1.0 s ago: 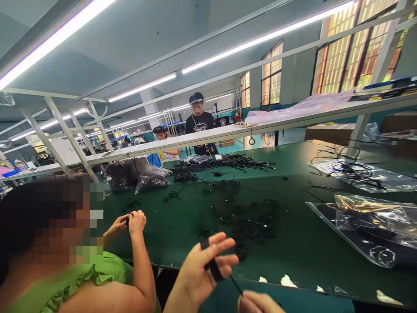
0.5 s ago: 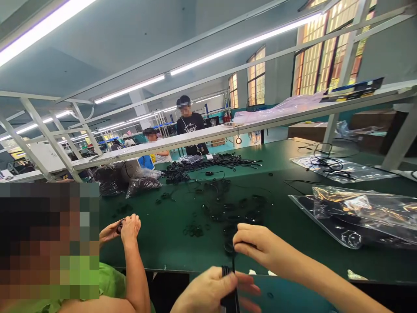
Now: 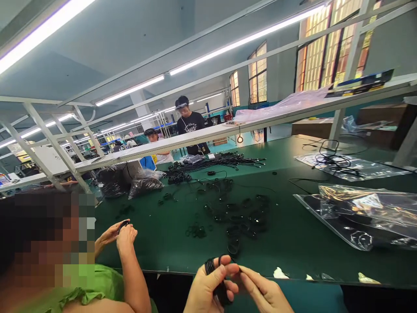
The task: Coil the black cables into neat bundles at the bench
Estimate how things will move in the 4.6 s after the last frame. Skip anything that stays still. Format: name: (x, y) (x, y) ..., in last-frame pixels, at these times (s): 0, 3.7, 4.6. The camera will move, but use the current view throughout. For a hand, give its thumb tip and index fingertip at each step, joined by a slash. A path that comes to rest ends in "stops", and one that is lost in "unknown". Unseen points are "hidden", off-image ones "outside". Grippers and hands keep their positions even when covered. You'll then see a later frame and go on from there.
black cable: (218, 280) outside hidden
left hand: (227, 263)/(230, 260) (133, 219)/(138, 237) (128, 223)/(124, 224)
right hand: (237, 272)/(225, 269) outside (197, 300)/(202, 302)

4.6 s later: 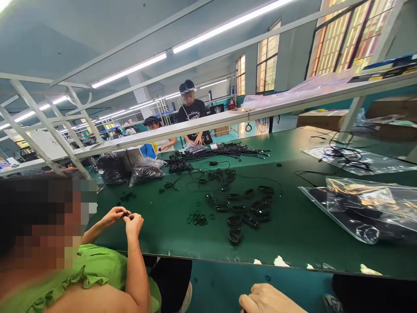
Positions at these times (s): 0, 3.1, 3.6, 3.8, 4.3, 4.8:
black cable: hidden (271, 295) (263, 306) (256, 307) (258, 304) (252, 299)
left hand: (130, 210)/(126, 211) (166, 222)/(167, 232) (137, 222)/(134, 222) (134, 222)/(131, 221) (127, 217)/(132, 222) (125, 212)/(129, 210)
right hand: (201, 286)/(206, 289) (279, 294)/(264, 282) (274, 291)/(252, 281) (274, 301)/(246, 278) (269, 294)/(246, 280) outside/(255, 310)

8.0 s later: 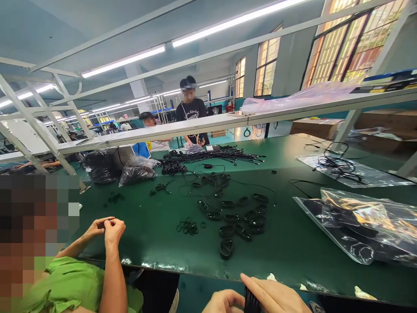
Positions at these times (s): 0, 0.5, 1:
black cable: (252, 300) (245, 269) (241, 241)
left hand: (108, 232)/(111, 218) (114, 225)/(116, 218) (133, 203)/(135, 220)

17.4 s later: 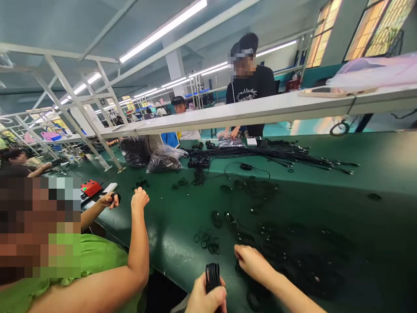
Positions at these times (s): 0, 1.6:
right hand: (233, 251)/(235, 254) outside

